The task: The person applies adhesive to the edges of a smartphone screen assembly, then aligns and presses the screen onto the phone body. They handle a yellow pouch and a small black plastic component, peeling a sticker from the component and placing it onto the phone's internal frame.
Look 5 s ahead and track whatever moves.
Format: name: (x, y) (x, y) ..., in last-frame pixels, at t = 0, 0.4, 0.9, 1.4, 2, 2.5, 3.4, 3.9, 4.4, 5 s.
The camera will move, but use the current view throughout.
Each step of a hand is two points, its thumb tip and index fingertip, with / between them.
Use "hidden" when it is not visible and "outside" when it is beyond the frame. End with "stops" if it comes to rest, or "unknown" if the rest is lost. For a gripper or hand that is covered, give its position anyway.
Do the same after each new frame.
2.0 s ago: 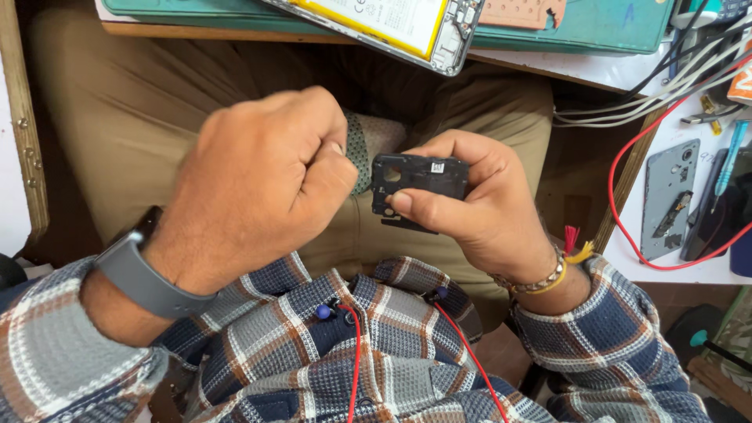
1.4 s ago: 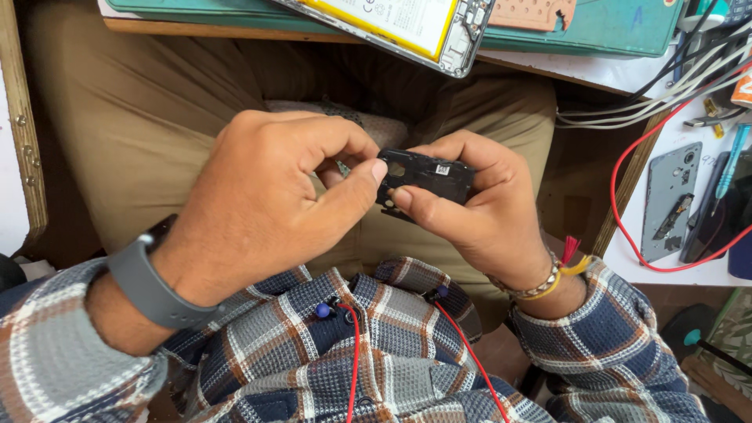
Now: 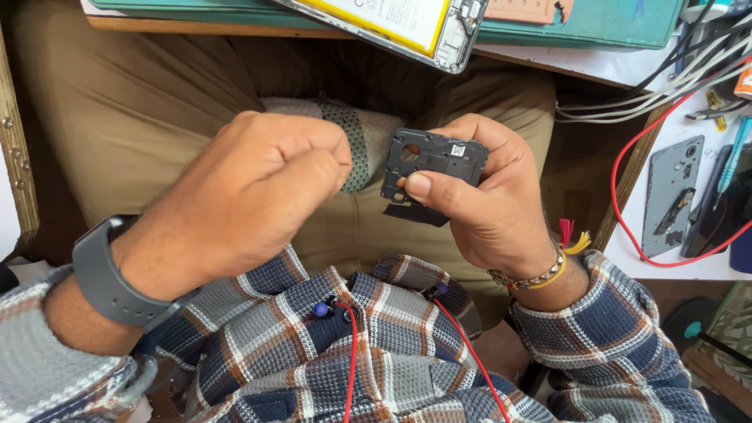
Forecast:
black plastic phone motherboard cover: (434, 174) (431, 178) (393, 183) (364, 181) (367, 195) (372, 178) (411, 159) (350, 150) (339, 168) (333, 156)
left hand: (339, 163)/(317, 194) (348, 191)/(355, 145) (379, 176)/(376, 161) (385, 175)/(386, 179) (382, 179)/(377, 203) (382, 173)/(393, 168) (383, 188)/(388, 171) (341, 159)/(353, 140) (339, 165)/(356, 161) (337, 154)/(350, 146)
right hand: (420, 180)/(431, 147) (417, 188)/(428, 156) (414, 176)/(411, 148) (416, 163)/(421, 153) (411, 154)/(419, 151) (418, 151)/(420, 156) (437, 152)/(434, 157) (401, 162)/(395, 150) (397, 143)/(400, 144) (391, 161)/(397, 158)

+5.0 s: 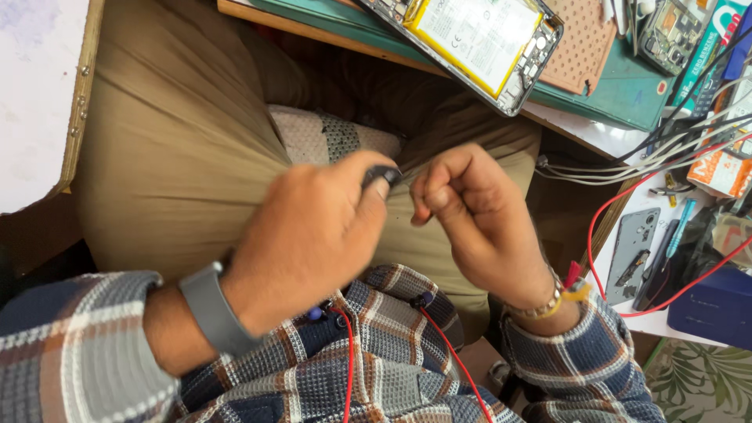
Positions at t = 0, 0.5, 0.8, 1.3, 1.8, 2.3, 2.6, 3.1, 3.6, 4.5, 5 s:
black plastic phone motherboard cover: (378, 180) (372, 186) (376, 201) (375, 200) (381, 188) (381, 184) (387, 195) (383, 209) (381, 212) (382, 208) (378, 202)
left hand: (387, 179)/(392, 173) (385, 173)/(398, 184) (392, 190)/(399, 202) (388, 196)/(381, 213) (389, 198)/(366, 214) (391, 181)/(387, 187) (400, 188)/(410, 193) (406, 205)/(400, 216) (400, 213)/(380, 225) (395, 205)/(398, 212) (397, 197)/(405, 199)
right hand: (427, 192)/(433, 191) (436, 176)/(425, 159) (413, 193)/(417, 169) (406, 188)/(414, 181) (412, 186)/(419, 178) (475, 186)/(469, 199) (453, 170)/(457, 178) (416, 198)/(440, 181) (403, 197)/(441, 190) (443, 184)/(467, 163) (430, 202)/(463, 173)

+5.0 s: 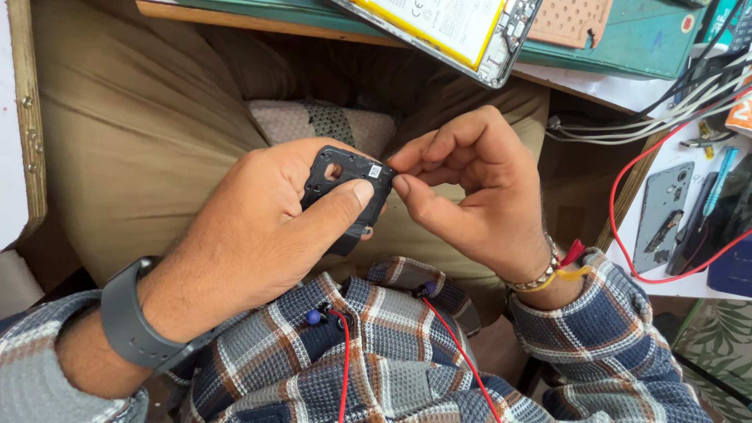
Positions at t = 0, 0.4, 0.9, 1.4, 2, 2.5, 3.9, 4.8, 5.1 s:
black plastic phone motherboard cover: (347, 194) (347, 194) (344, 187) (353, 191) (367, 192) (361, 202) (343, 192) (365, 191) (371, 187)
left hand: (362, 188)/(375, 188) (363, 188)/(373, 191) (360, 181)/(378, 173) (368, 197)/(373, 170) (379, 199)/(381, 168) (391, 191)/(388, 159) (377, 191)/(390, 163) (379, 196)/(389, 161) (380, 201)/(394, 165)
right hand: (406, 187)/(437, 152) (399, 174)/(446, 160) (417, 168)/(457, 134) (403, 172)/(455, 137) (404, 175)/(447, 136) (410, 181)/(465, 150) (430, 190)/(446, 162) (407, 180)/(400, 169) (402, 180)/(404, 175)

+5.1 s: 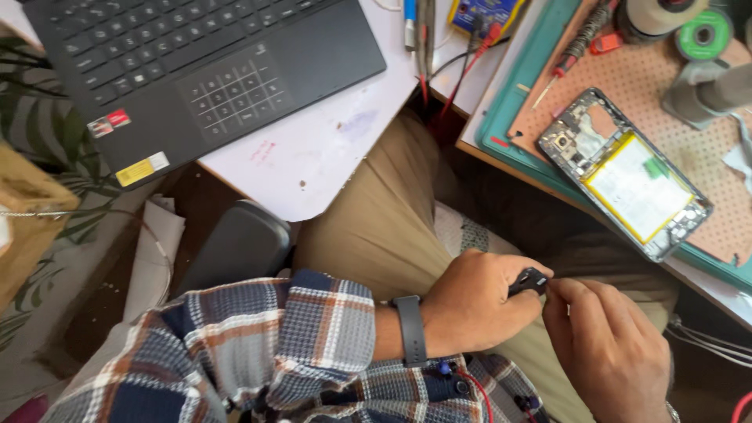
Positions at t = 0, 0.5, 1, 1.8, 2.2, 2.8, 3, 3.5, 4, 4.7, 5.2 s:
black plastic phone motherboard cover: (526, 283) (504, 258) (514, 269) (514, 286) (514, 288) (514, 289) (515, 287) (513, 291) (544, 305) (509, 267) (498, 275)
left hand: (535, 295)/(548, 275) (524, 275)/(536, 258) (533, 276)/(548, 252) (544, 289)/(560, 265) (542, 292)/(557, 268) (546, 292)/(560, 272) (543, 290)/(557, 270) (537, 299)/(549, 278) (551, 316)/(570, 292) (526, 276)/(541, 257) (508, 287)/(526, 262)
right hand: (551, 288)/(559, 285) (533, 274)/(547, 269) (567, 286)/(567, 269) (551, 287)/(558, 284) (548, 290)/(559, 284) (550, 293)/(558, 287) (559, 296)/(559, 289) (550, 297)/(561, 296) (582, 313)/(583, 312) (560, 287)/(595, 276) (517, 282)/(548, 301)

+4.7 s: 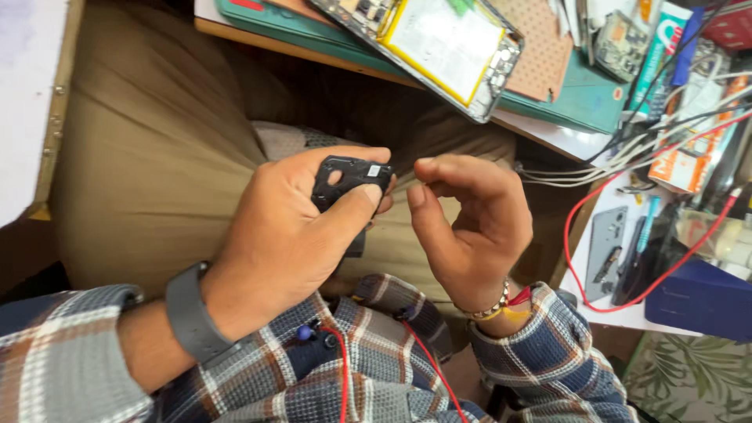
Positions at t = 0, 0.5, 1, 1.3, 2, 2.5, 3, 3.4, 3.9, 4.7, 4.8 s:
black plastic phone motherboard cover: (351, 190) (346, 202) (351, 201) (357, 202) (357, 217) (351, 216) (344, 217) (343, 220) (340, 219) (333, 210) (336, 207)
left hand: (369, 195)/(384, 166) (354, 214)/(371, 177) (358, 214)/(386, 199) (359, 214)/(386, 190) (379, 227)/(386, 220) (382, 228)/(380, 224) (376, 231)/(367, 228) (375, 235)/(365, 236) (376, 227)/(363, 231) (370, 213)/(368, 214) (373, 216)/(373, 215)
right hand: (414, 192)/(441, 170) (372, 201)/(403, 212) (374, 191)/(413, 211) (407, 196)/(427, 187) (418, 216)/(477, 188) (415, 218)/(471, 185) (406, 222)/(460, 189) (409, 226)/(454, 183) (406, 230)/(455, 195) (428, 212)/(474, 169) (442, 196)/(466, 159)

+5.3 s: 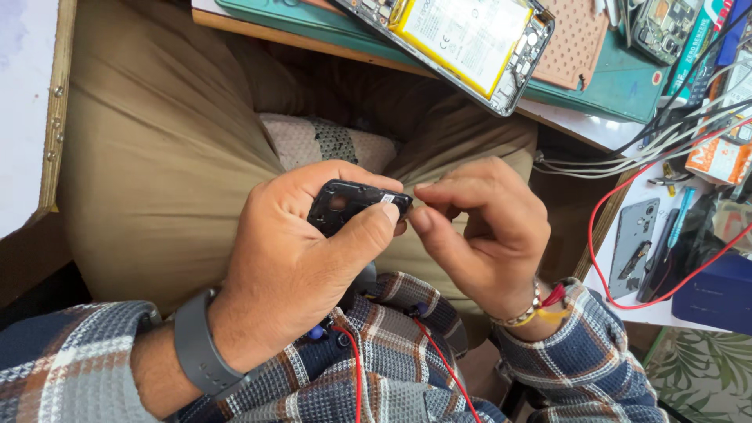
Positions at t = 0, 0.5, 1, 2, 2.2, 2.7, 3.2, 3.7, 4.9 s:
black plastic phone motherboard cover: (356, 211) (375, 225) (385, 227) (373, 232) (370, 233) (401, 294) (401, 277) (392, 232) (481, 5)
left hand: (386, 211)/(397, 201) (398, 222)/(400, 204) (399, 241)/(398, 218) (335, 199)/(346, 164) (391, 248)/(397, 204) (415, 261)/(415, 210) (405, 230)/(404, 155) (387, 186)/(391, 151) (329, 8)/outside
right hand: (420, 210)/(431, 191) (416, 195)/(432, 186) (417, 200)/(432, 196) (389, 256)/(405, 256) (399, 258)/(416, 244) (469, 261)/(463, 254) (460, 222)/(479, 215) (416, 225)/(421, 194) outside

